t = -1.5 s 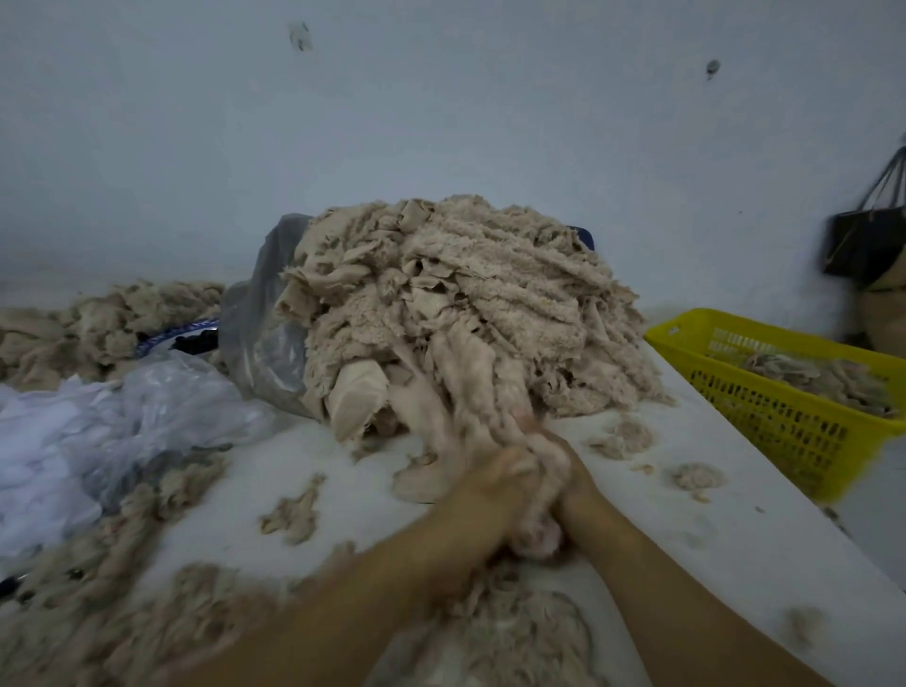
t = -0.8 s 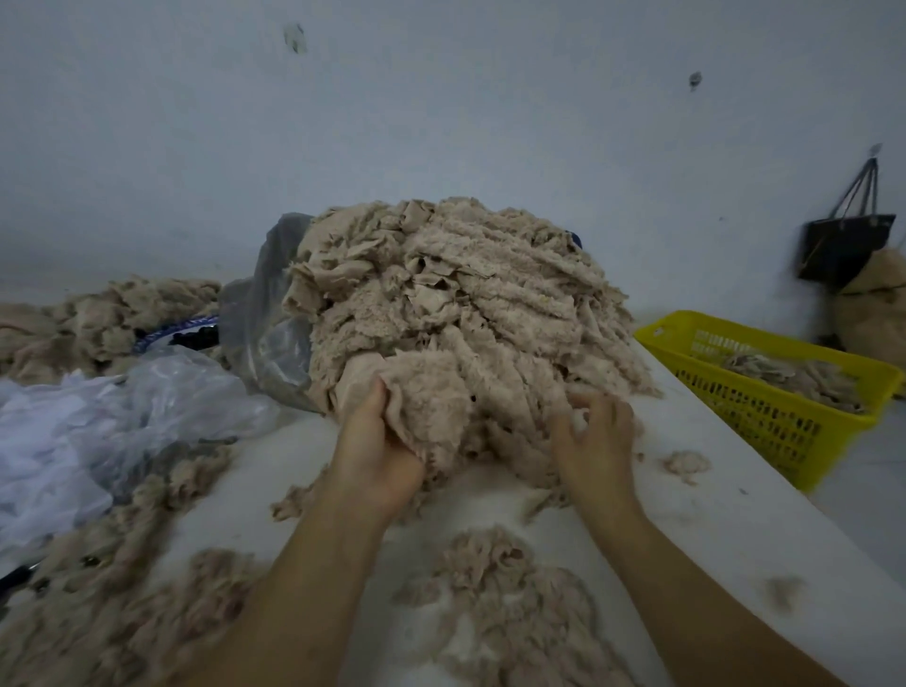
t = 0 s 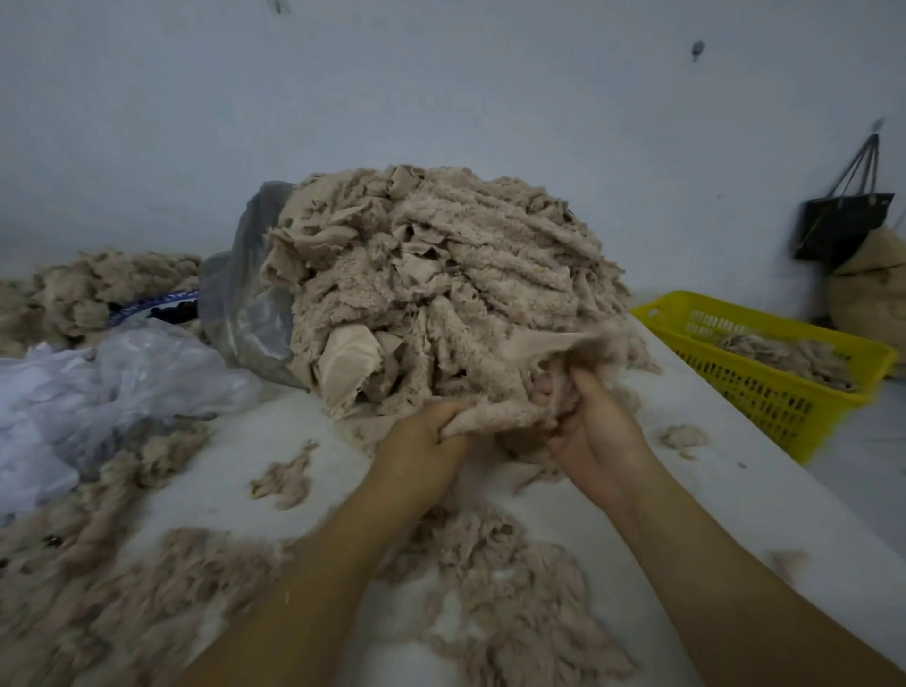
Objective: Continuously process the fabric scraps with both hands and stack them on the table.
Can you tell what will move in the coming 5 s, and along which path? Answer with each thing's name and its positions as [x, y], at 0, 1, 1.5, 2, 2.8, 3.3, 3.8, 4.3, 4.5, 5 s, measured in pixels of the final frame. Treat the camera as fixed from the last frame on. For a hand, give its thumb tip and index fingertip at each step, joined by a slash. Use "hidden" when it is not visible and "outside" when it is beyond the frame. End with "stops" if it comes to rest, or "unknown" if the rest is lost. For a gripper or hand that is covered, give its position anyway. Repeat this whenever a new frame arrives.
beige fuzzy fabric scrap: [535, 382] [474, 406] [438, 386] [397, 370] [671, 338] hidden hidden hidden hidden hidden
beige fuzzy fabric piece: hidden hidden hidden hidden hidden [474, 408] [455, 399] [452, 412] [432, 415] [460, 412]
left hand: [463, 427]/[484, 420] [455, 387]/[496, 390] [406, 375]/[447, 368] [391, 369]/[404, 348] [417, 408]/[397, 375] [474, 391]/[485, 416] [406, 360]/[442, 374] [363, 363]/[377, 363] [375, 359]/[397, 385] [435, 365]/[473, 397]
right hand: [567, 359]/[538, 363] [473, 413]/[461, 400] [416, 443]/[449, 435] [542, 356]/[529, 428] [663, 340]/[616, 347] [467, 422]/[461, 413] [498, 377]/[505, 429] [545, 366]/[548, 418] [467, 410]/[463, 412] [458, 409]/[449, 397]

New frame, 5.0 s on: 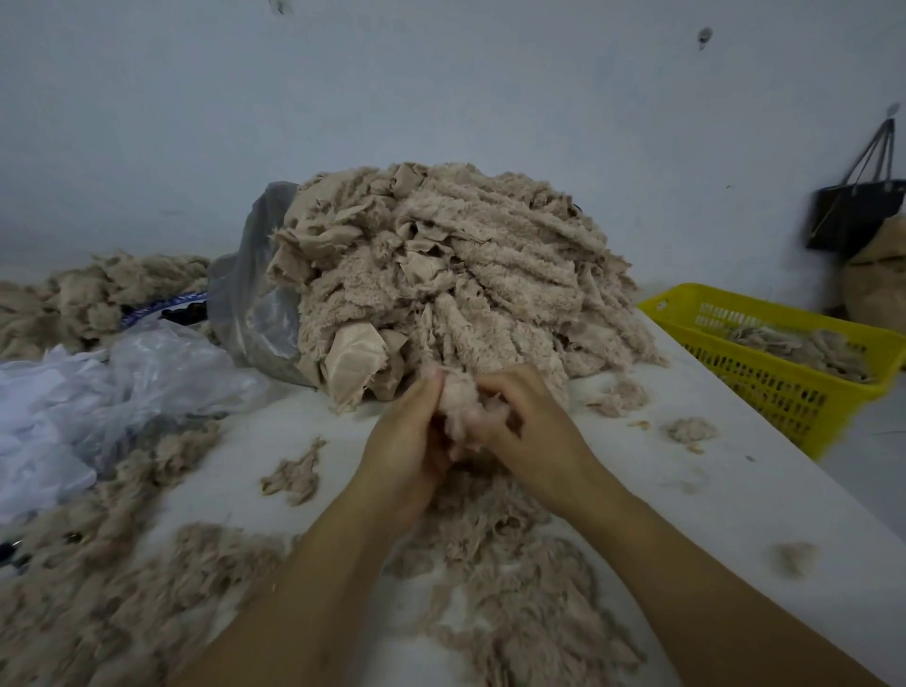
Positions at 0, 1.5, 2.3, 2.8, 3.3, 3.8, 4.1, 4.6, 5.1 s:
beige fuzzy fabric piece: [464, 408] [428, 445] [479, 395] [489, 384] [420, 379] [463, 403] [445, 389] [383, 411] [492, 402]
left hand: [438, 362]/[477, 393] [382, 375]/[393, 403] [472, 374]/[481, 390] [487, 405]/[470, 416] [338, 344]/[352, 373] [430, 379]/[469, 384] [424, 378]/[457, 359] [369, 369]/[374, 372] [503, 395]/[525, 401]
right hand: [462, 405]/[453, 393] [633, 338]/[612, 377] [513, 388]/[518, 404] [545, 396]/[543, 393] [600, 386]/[593, 401] [489, 415]/[480, 389] [506, 396]/[513, 409] [559, 384]/[563, 385] [484, 411]/[487, 390]

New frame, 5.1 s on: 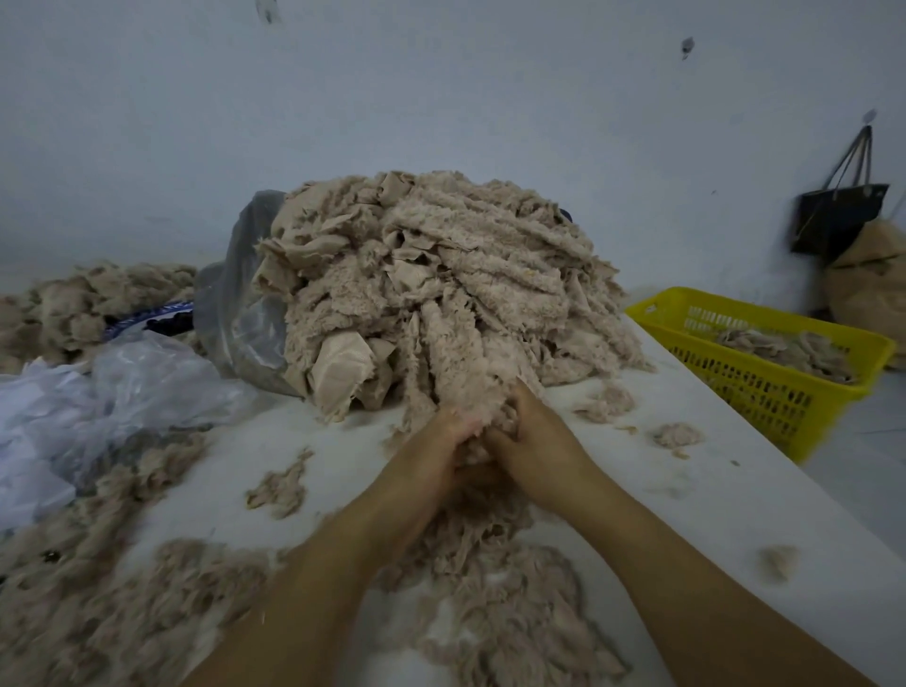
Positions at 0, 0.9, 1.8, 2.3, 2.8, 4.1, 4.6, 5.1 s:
beige fuzzy fabric piece: [478, 411] [482, 428] [451, 444] [474, 431] [435, 440] [523, 405] [488, 420] [450, 406]
left hand: [489, 403]/[511, 409] [507, 441]/[507, 464] [432, 388]/[430, 422] [333, 375]/[373, 409] [401, 391]/[393, 414] [438, 387]/[416, 365] [477, 433]/[463, 453] [402, 375]/[427, 384]
right hand: [471, 419]/[473, 399] [474, 391]/[468, 427] [445, 428]/[476, 462] [488, 395]/[511, 432] [514, 437]/[530, 422] [574, 340]/[536, 367] [502, 367]/[485, 384] [561, 367]/[572, 407]

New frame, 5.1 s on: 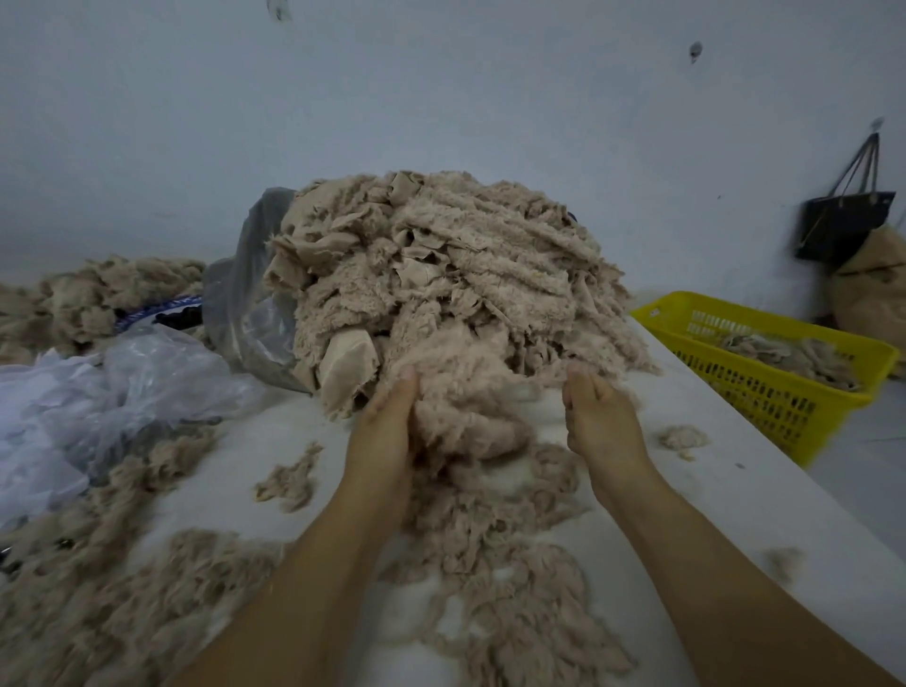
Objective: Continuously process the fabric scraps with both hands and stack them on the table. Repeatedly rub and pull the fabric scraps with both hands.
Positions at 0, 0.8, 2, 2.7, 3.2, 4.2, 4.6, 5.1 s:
beige fuzzy fabric piece: [460, 404] [470, 387] [544, 428] [478, 411] [507, 406] [472, 448] [509, 421] [480, 413]
left hand: [413, 372]/[437, 382] [494, 412]/[499, 400] [489, 422]/[465, 462] [455, 374]/[467, 373] [501, 420]/[489, 436] [448, 434]/[443, 449] [477, 411]/[467, 419] [443, 370]/[471, 393]
right hand: [570, 367]/[580, 408] [516, 384]/[515, 412] [602, 333]/[556, 356] [493, 380]/[518, 425] [564, 351]/[545, 390] [480, 443]/[491, 446] [545, 358]/[538, 373] [530, 353]/[525, 376]

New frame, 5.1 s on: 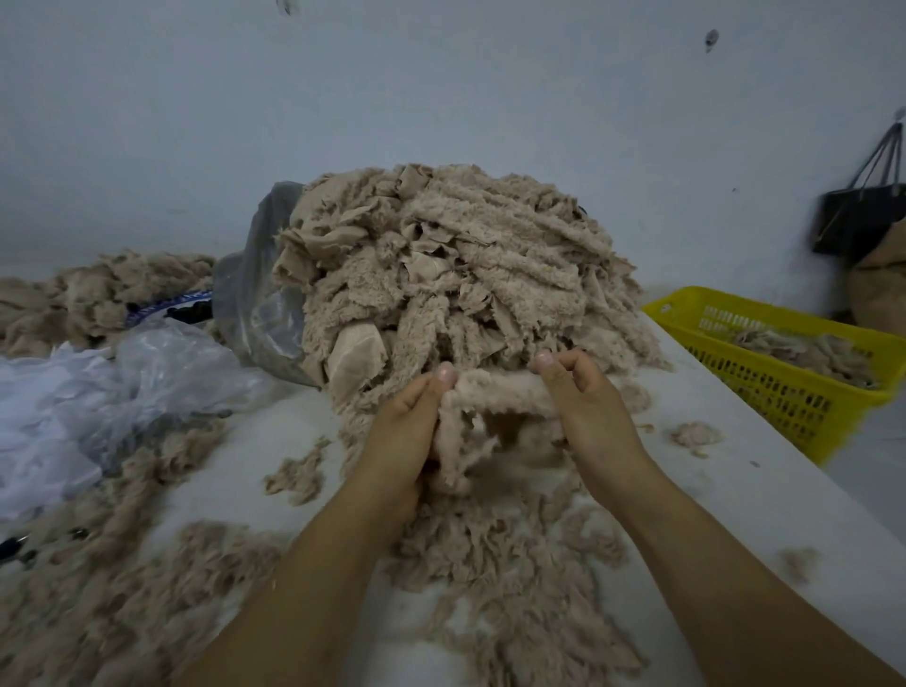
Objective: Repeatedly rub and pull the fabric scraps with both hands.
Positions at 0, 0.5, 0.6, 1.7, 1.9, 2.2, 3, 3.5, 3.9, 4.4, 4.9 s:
beige fuzzy fabric piece: [488, 408] [464, 418] [460, 418] [489, 422] [501, 417] [427, 394] [453, 403] [471, 428] [438, 414] [449, 411] [376, 396]
left hand: [451, 365]/[479, 388] [429, 363]/[458, 353] [410, 360]/[430, 347] [493, 385]/[493, 397] [472, 371]/[493, 382] [379, 345]/[416, 331] [427, 357]/[455, 352] [448, 367]/[479, 367] [421, 357]/[457, 355] [418, 356]/[456, 352] [366, 353]/[389, 350]
right hand: [540, 348]/[534, 371] [473, 387]/[475, 424] [504, 363]/[505, 412] [502, 384]/[511, 404] [559, 388]/[544, 388] [564, 360]/[547, 399] [581, 337]/[602, 397] [565, 351]/[579, 389] [467, 401]/[483, 424] [504, 367]/[544, 415] [635, 321]/[614, 322]

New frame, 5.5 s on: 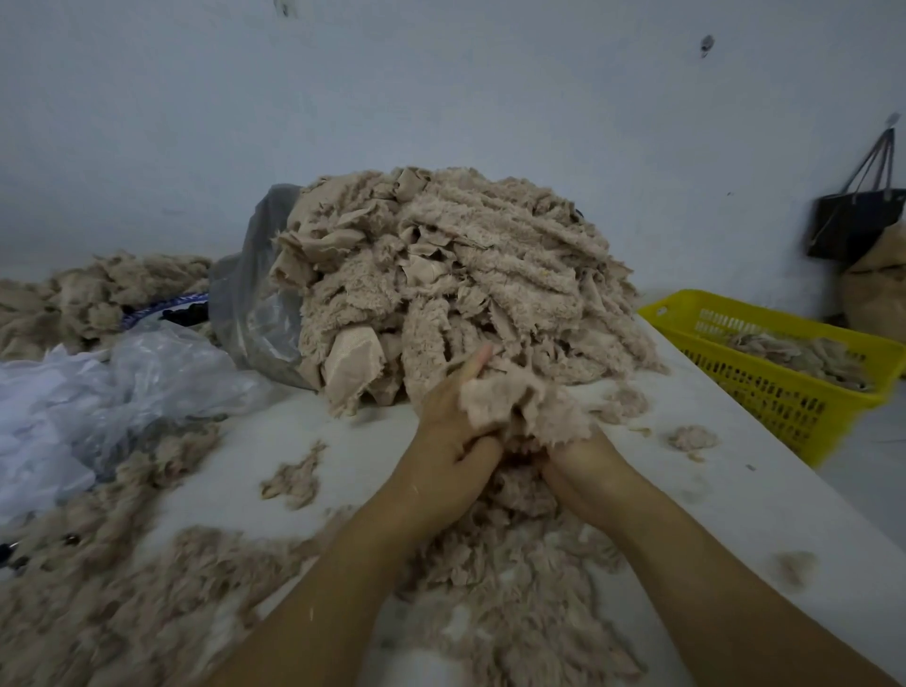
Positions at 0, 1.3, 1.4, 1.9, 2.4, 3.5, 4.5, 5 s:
beige fuzzy fabric piece: [521, 408] [545, 386] [537, 386] [589, 383] hidden hidden hidden hidden
beige fuzzy fabric strip: hidden [428, 355] [428, 355] [428, 355] [446, 399] [435, 419] [483, 405] [487, 428]
left hand: [497, 431]/[546, 427] [456, 408]/[466, 405] [441, 401]/[453, 397] [401, 369]/[426, 374] [457, 419]/[477, 408] [396, 367]/[417, 372] [518, 427]/[530, 468] [477, 393]/[500, 389]
right hand: [500, 376]/[477, 372] [569, 353]/[551, 364] [562, 354]/[544, 367] [583, 366]/[578, 379] [541, 372]/[537, 387] [530, 360]/[518, 406] [486, 393]/[492, 430] [502, 376]/[515, 414]

